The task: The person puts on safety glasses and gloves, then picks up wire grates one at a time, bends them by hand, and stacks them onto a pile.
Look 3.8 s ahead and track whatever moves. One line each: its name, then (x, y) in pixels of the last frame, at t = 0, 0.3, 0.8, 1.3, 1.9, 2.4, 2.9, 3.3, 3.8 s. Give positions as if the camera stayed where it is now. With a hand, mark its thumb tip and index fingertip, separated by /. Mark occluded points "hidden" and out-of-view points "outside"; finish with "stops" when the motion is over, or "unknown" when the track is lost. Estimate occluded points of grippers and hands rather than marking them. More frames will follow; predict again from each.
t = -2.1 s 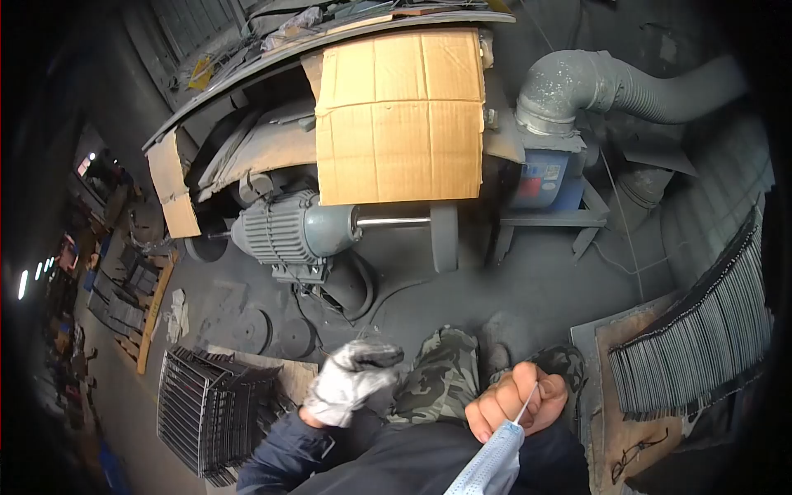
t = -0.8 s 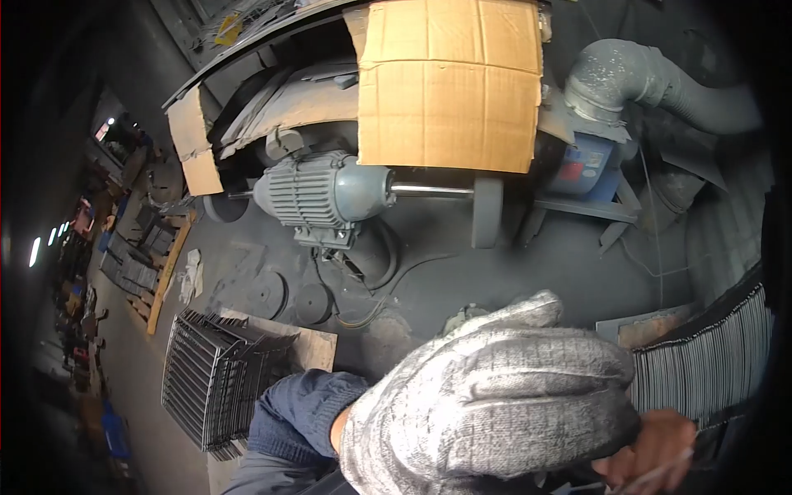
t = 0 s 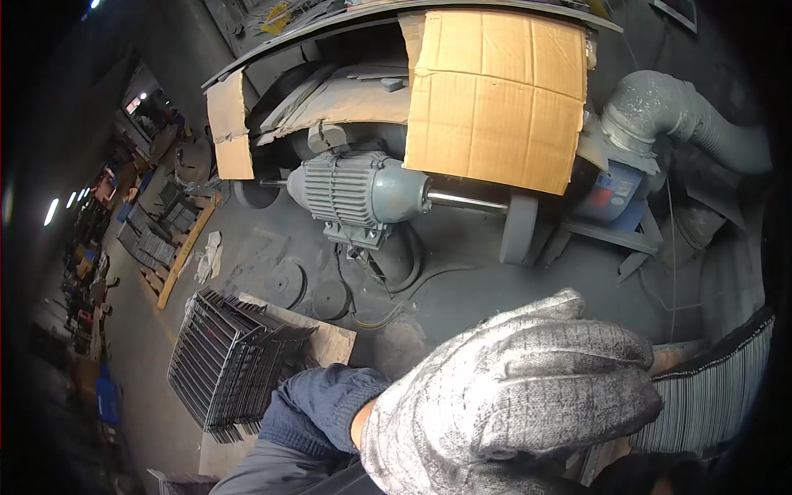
left hand: (547, 491)/(641, 411) (533, 492)/(635, 394) (559, 474)/(612, 381) (560, 452)/(576, 352) (556, 457)/(578, 388) (545, 449)/(564, 386) (540, 433)/(555, 376) (540, 427)/(552, 368) (538, 422)/(548, 374)

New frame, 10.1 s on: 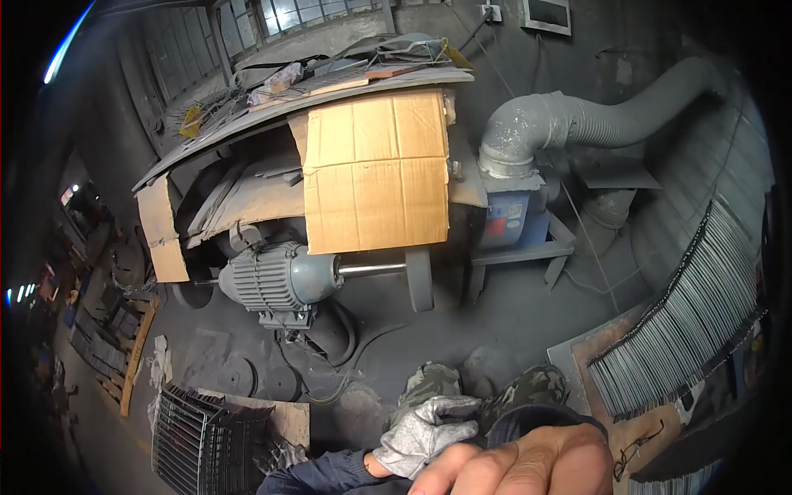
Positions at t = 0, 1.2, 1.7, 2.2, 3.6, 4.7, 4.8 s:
grey work glove: (281, 457) (281, 457) (281, 457) (281, 457) (356, 422) (462, 441) (459, 442)

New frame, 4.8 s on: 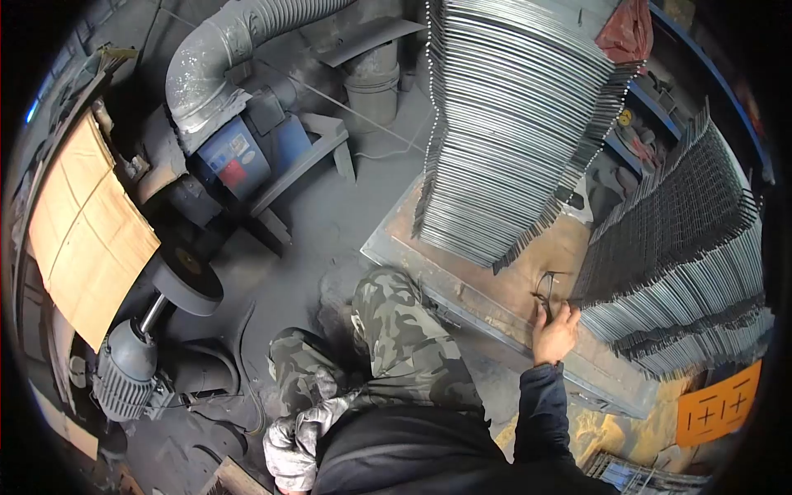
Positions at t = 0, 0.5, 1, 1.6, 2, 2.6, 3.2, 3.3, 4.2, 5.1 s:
black-framed safety glasses: (546, 291) (541, 299) (526, 304) (296, 363) hidden hidden hidden hidden hidden hidden
grey work glove: (329, 415) (327, 416) (322, 421) (296, 451) (288, 479) outside (304, 462) (304, 461) hidden hidden
left hand: (309, 424)/(304, 425) (317, 426)/(307, 435) (318, 427)/(309, 433) (320, 442)/(324, 432) (307, 460)/(305, 455) (304, 479)/(302, 476) (327, 447)/(327, 432) (327, 446)/(327, 431) (308, 461)/(321, 466) (314, 453)/(321, 443)

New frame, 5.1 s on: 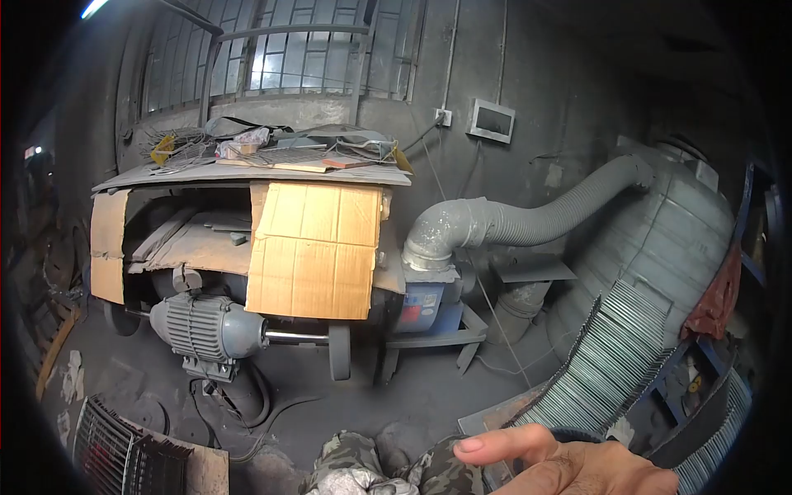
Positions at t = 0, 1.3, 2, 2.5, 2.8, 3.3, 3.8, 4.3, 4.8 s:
grey work glove: hidden (406, 453) (397, 451) (411, 440) (411, 428) (412, 425) (416, 410) (425, 398) (439, 396)
left hand: outside (412, 476)/(422, 462) (396, 453)/(391, 443) (402, 438)/(390, 437) (396, 423)/(383, 422) (406, 420)/(389, 421) (415, 405)/(400, 406) (436, 426)/(435, 414) (444, 440)/(436, 433)

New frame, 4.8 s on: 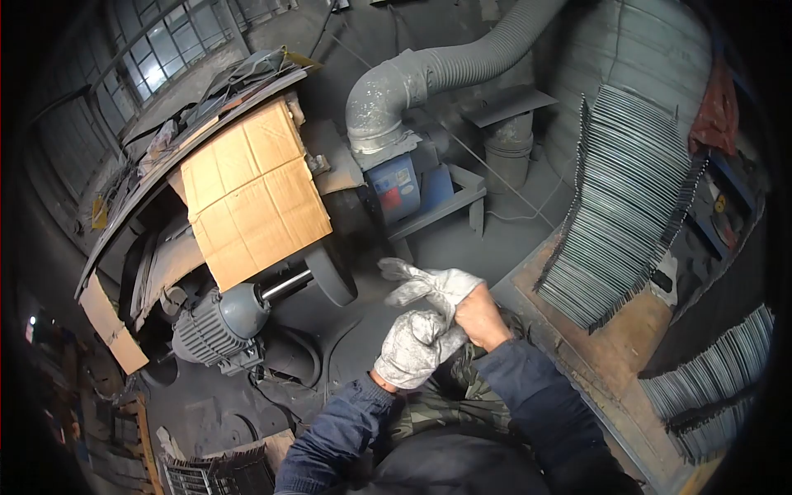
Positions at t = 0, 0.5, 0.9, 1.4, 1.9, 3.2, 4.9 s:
grey work glove: (432, 288) (445, 315) (450, 321) hidden hidden hidden hidden
metal wire grate: (191, 479) (191, 479) (191, 479) (191, 479) (191, 479) (164, 494) (372, 340)
left hand: (462, 337)/(451, 331) (476, 368)/(460, 359) (480, 382)/(459, 379) (468, 391)/(450, 392) (281, 480)/(230, 453) outside (349, 356)/(352, 345)
right hand: (432, 286)/(411, 271) (428, 287)/(419, 276) (449, 300)/(425, 286) (452, 308)/(420, 298) (385, 324)/(338, 345) (337, 414)/(333, 399) (433, 309)/(430, 298)

